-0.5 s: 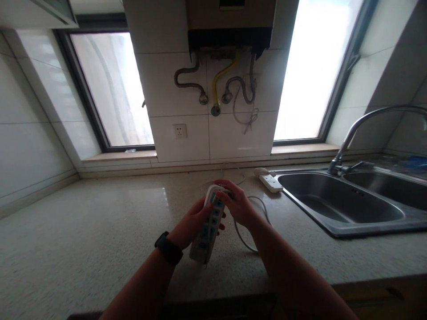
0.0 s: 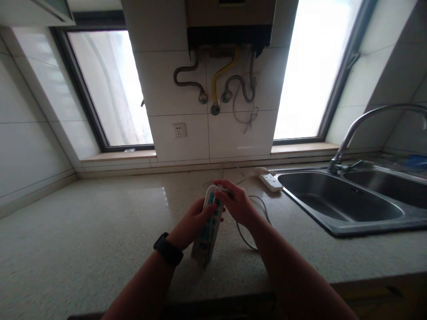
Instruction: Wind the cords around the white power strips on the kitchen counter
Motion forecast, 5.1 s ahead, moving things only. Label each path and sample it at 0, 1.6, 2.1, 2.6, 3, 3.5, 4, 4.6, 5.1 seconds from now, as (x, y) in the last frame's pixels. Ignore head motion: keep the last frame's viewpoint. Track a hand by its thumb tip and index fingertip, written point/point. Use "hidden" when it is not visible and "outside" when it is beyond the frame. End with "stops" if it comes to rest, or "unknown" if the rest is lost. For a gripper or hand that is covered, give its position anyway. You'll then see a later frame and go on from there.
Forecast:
white power strip with blue sockets and cord: (209, 226) (209, 251) (210, 262) (213, 260) (211, 229) (217, 197) (211, 201) (207, 202) (203, 202)
left hand: (217, 203)/(219, 201) (213, 221)/(228, 232) (225, 230)/(241, 238) (224, 223)/(229, 252) (214, 207)/(221, 205) (214, 215)/(211, 184) (209, 214)/(208, 183) (211, 211)/(206, 187) (213, 212)/(207, 191)
right hand: (216, 193)/(213, 184) (248, 243)/(213, 196) (255, 265)/(220, 236) (254, 267)/(227, 236) (231, 234)/(219, 208) (210, 199)/(214, 193) (212, 204)/(214, 200) (210, 207)/(210, 200) (214, 206)/(208, 202)

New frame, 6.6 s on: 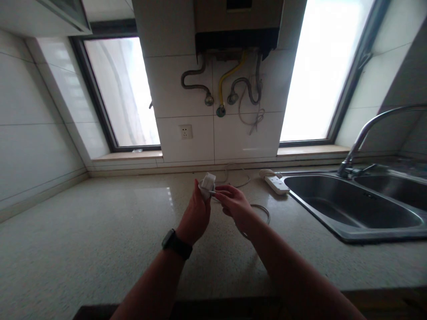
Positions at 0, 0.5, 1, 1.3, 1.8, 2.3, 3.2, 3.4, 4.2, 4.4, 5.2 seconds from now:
white power strip with blue sockets and cord: (207, 189) (209, 189) (210, 193) (205, 202) (205, 214) (210, 228) (215, 224) (215, 211) (211, 198) (211, 199) (204, 212)
left hand: (208, 198)/(197, 178) (205, 199)/(203, 176) (211, 203)/(202, 179) (211, 197)/(205, 185) (209, 194)/(212, 191) (212, 203)/(219, 203) (218, 211)/(229, 206) (223, 218)/(219, 191) (212, 212)/(204, 178) (213, 214)/(206, 180) unknown
right hand: (214, 192)/(216, 191) (214, 191)/(217, 192) (218, 191)/(222, 190) (217, 195)/(219, 187) (219, 197)/(217, 182) unknown

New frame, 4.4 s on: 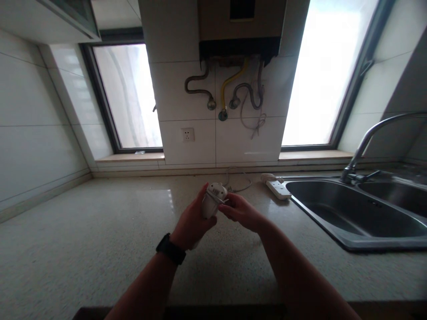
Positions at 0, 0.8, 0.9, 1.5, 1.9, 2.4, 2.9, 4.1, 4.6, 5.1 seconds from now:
white power strip with blue sockets and cord: (211, 203) (205, 216) (204, 218) (204, 228) (207, 235) (205, 232) (206, 229) (211, 199) (211, 221) (211, 230)
right hand: (219, 207)/(218, 205) (218, 198)/(225, 202) (220, 198)/(225, 196) (229, 209)/(221, 193) (236, 222)/(221, 213) (227, 214)/(215, 207) (225, 200)/(219, 209) (214, 200)/(215, 198) (221, 203)/(224, 199) (223, 218)/(222, 197)

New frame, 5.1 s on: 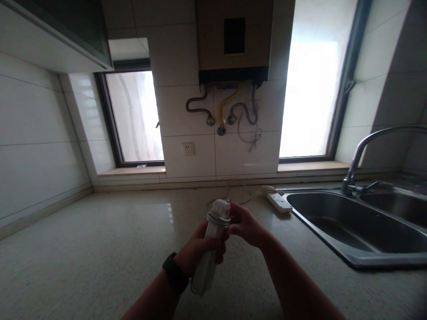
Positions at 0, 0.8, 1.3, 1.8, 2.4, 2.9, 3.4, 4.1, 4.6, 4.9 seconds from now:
white power strip with blue sockets and cord: (211, 246) (208, 251) (214, 232) (213, 217) (218, 236) (218, 244) (216, 247) (215, 248) (210, 245) (221, 225)
left hand: (222, 245)/(226, 230) (211, 245)/(225, 241) (215, 224)/(211, 206) (217, 230)/(204, 198) (228, 242)/(224, 210) (224, 250)/(229, 230) (218, 252)/(228, 234) (211, 256)/(230, 242) (205, 245)/(222, 245) (216, 234)/(222, 213)
right hand: (223, 234)/(221, 211) (221, 232)/(228, 234) (224, 215)/(230, 218) (218, 215)/(222, 215) (223, 220)/(225, 207) (226, 226)/(227, 203) (232, 228)/(224, 202) (239, 237)/(221, 215) (229, 228)/(217, 209) (227, 214)/(226, 208)

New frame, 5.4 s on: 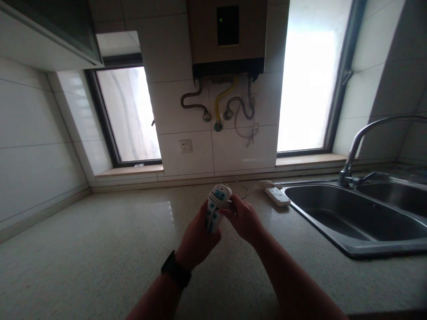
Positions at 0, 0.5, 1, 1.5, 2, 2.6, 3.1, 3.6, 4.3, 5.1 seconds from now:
white power strip with blue sockets and cord: (216, 211) (216, 213) (218, 231) (217, 241) (221, 225) (218, 212) (212, 213) (216, 222) (215, 226) (212, 229)
left hand: (219, 231)/(212, 199) (221, 238)/(218, 204) (224, 250)/(223, 213) (217, 260)/(232, 241) (223, 242)/(222, 212) (214, 233)/(208, 198) (214, 236)/(205, 198) (220, 239)/(218, 206) (221, 240)/(219, 209) (213, 241)/(221, 221)
right hand: (219, 209)/(226, 207) (221, 210)/(229, 208) (231, 216)/(221, 200) (229, 226)/(225, 219) (220, 214)/(224, 211) (218, 214)/(220, 212) (220, 219)/(217, 214) (219, 215)/(218, 200) unknown

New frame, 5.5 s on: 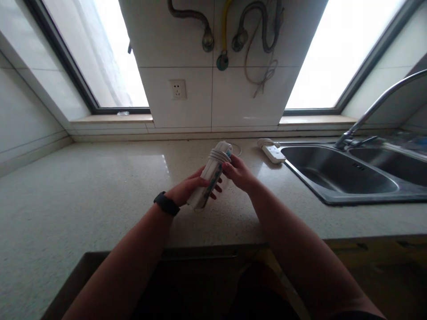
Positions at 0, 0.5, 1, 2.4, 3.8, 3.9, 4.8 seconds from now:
white power strip with blue sockets and cord: (210, 175) (218, 163) (212, 162) (214, 179) (205, 157) (201, 157) (208, 182)
left hand: (211, 184)/(219, 170) (216, 186)/(210, 152) (207, 182)/(203, 150) (211, 195)/(222, 175) (204, 177)/(194, 146) (205, 177)/(195, 147) (208, 186)/(218, 177)
right hand: (221, 163)/(220, 164) (216, 157)/(220, 157) (214, 160)/(218, 159) (224, 176)/(222, 164) (208, 166)/(212, 158) (209, 167)/(211, 158) (221, 179)/(215, 169)

